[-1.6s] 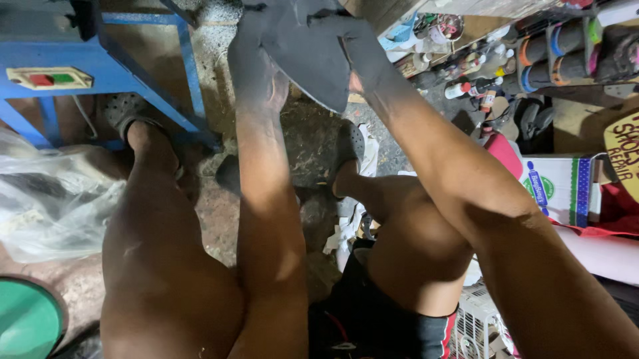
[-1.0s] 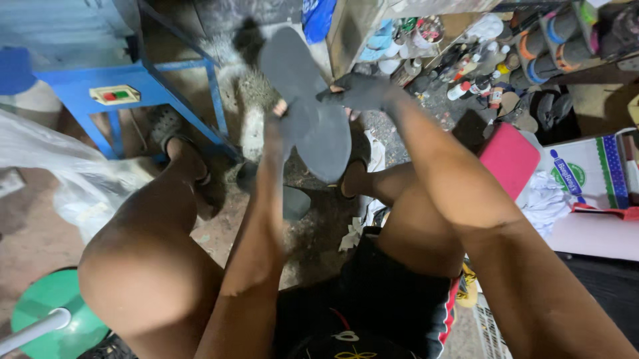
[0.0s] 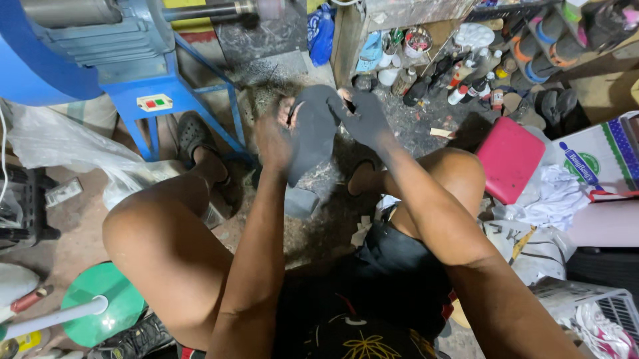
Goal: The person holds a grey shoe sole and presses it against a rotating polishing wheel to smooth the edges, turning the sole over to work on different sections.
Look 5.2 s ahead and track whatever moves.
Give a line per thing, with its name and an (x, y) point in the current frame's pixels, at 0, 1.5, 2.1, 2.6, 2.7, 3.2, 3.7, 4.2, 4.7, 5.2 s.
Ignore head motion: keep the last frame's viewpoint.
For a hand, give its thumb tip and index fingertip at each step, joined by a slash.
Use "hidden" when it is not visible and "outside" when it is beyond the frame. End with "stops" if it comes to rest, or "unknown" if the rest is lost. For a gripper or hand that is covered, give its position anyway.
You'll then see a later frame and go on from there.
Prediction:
dark grey shoe sole: (313, 133) (318, 143) (296, 132) (283, 63) (280, 63) (247, 58) (250, 65) (278, 84) (330, 111) (314, 141)
dark grey shoe sole: (297, 199) (297, 199) (297, 199) (297, 199) (297, 199) (297, 199) (297, 199) (297, 199) (297, 199) (275, 150)
left hand: (297, 121)/(278, 98) (302, 111)/(296, 106) (267, 89)/(288, 87) (270, 76)/(298, 87) (271, 70)/(295, 70) (250, 35)/(261, 25) (249, 48)/(257, 42) (306, 102)/(315, 107) (242, 181)/(228, 189) (263, 180)/(258, 182)
right hand: (332, 101)/(343, 107) (323, 107)/(325, 104) (307, 100)/(300, 88) (296, 38)/(292, 33) (296, 37)/(293, 32) (293, 20)/(285, 20) (288, 34)/(283, 32) (301, 45)/(302, 43) (334, 73)/(344, 63) (331, 92)/(333, 83)

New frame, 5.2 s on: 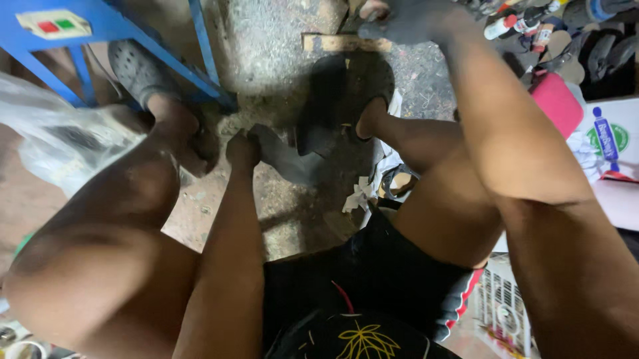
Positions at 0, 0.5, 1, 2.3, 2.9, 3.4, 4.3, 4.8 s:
dark grey shoe sole: (286, 158) (315, 165) outside outside outside outside outside outside
left hand: (253, 132)/(247, 132) (168, 61)/(189, 61) (167, 46)/(165, 9) outside outside outside outside outside
right hand: (361, 33)/(364, 13) (360, 44)/(360, 17) outside outside outside outside outside outside

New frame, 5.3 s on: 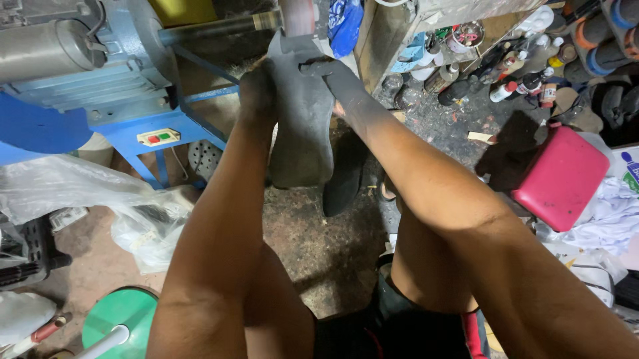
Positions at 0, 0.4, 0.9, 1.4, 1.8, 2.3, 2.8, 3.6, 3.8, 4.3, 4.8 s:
dark grey shoe sole: (302, 110) (311, 97) (311, 101) (314, 93) (318, 82) (322, 99) (317, 110) (319, 102) (312, 100) stops
left hand: (268, 62)/(284, 54) (270, 32)/(284, 24) (273, 50)/(287, 47) (276, 47)/(289, 47) (281, 47)/(299, 50) (280, 52)/(298, 53) (290, 61)/(310, 55) (310, 76)/(317, 53) (293, 66)/(305, 49) (271, 44)/(284, 34) (268, 58)/(273, 40)
right hand: (309, 70)/(306, 63) (319, 47)/(310, 46) (320, 63)/(315, 57) (326, 53)/(320, 47) (328, 54)/(320, 45) (335, 52)/(331, 54) (330, 67)/(328, 62) (333, 58)/(326, 56) (323, 61)/(319, 57) (314, 49)/(311, 48) (313, 56)/(305, 54)

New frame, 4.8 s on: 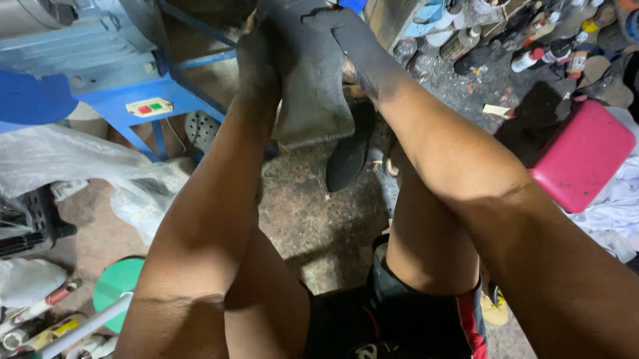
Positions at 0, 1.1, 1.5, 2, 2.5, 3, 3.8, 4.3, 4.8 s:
dark grey shoe sole: (312, 68) (315, 88) (313, 68) (308, 81) (312, 77) (314, 85) (308, 91) (299, 75) (294, 73)
left hand: (266, 24)/(270, 4) (287, 35)/(298, 30) (272, 9)/outside (277, 33)/(292, 28) (278, 26)/(292, 30) (284, 30)/(302, 20) (347, 96)/(354, 93) (308, 70)/(334, 59) (299, 65)/(319, 54)
right hand: (314, 22)/(305, 20) (316, 35)/(313, 9) (318, 17)/(313, 8) (316, 36)/(311, 27) (322, 17)/(320, 15) (324, 26)/(321, 19) (326, 20)/(318, 31) (316, 33)/(314, 19) (311, 17)/(306, 8)

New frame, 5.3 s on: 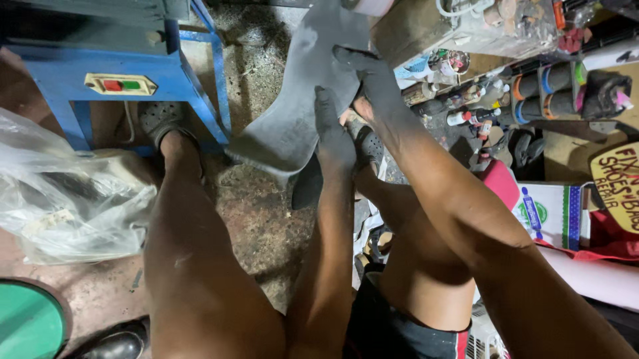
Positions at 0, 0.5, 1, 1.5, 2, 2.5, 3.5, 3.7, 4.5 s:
dark grey shoe sole: (302, 96) (305, 83) (301, 103) (311, 98) (291, 108) (246, 59) (279, 96) (291, 100) (349, 128)
left hand: (323, 102)/(318, 92) (336, 98)/(329, 74) (319, 107)/(320, 96) (325, 108)/(328, 96) (310, 103)/(306, 83) (305, 51)/(316, 39) (322, 95)/(323, 78) (321, 106)/(315, 91) (334, 92)/(334, 89)
right hand: (346, 53)/(340, 42) (357, 46)/(350, 38) (349, 57)/(345, 45) (354, 51)/(350, 40) (364, 53)/(355, 46) (353, 34)/(338, 30) (345, 55)/(342, 46) (338, 73)/(334, 59) (351, 80)/(345, 70)

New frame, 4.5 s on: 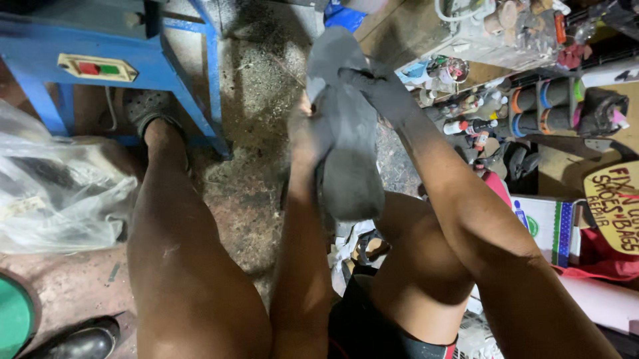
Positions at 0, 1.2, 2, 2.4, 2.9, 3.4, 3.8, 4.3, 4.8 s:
dark grey shoe sole: (344, 124) (336, 92) (336, 107) (333, 89) (332, 113) (327, 113) (327, 121) (334, 98) (333, 126)
left hand: (330, 86)/(329, 83) (307, 47)/(308, 33) (312, 66)/(316, 51) (306, 37)/(310, 30) (313, 66)/(317, 49) (310, 62)/(314, 55) (320, 76)/(325, 60) (316, 43)/(328, 47) (306, 75)/(298, 51)
right hand: (348, 75)/(341, 65) (350, 51)/(338, 35) (350, 60)/(342, 44) (344, 37)/(331, 33) (348, 57)/(337, 44) (347, 42)/(336, 35) (349, 53)/(339, 48) (354, 35)/(338, 33) (342, 75)/(336, 66)

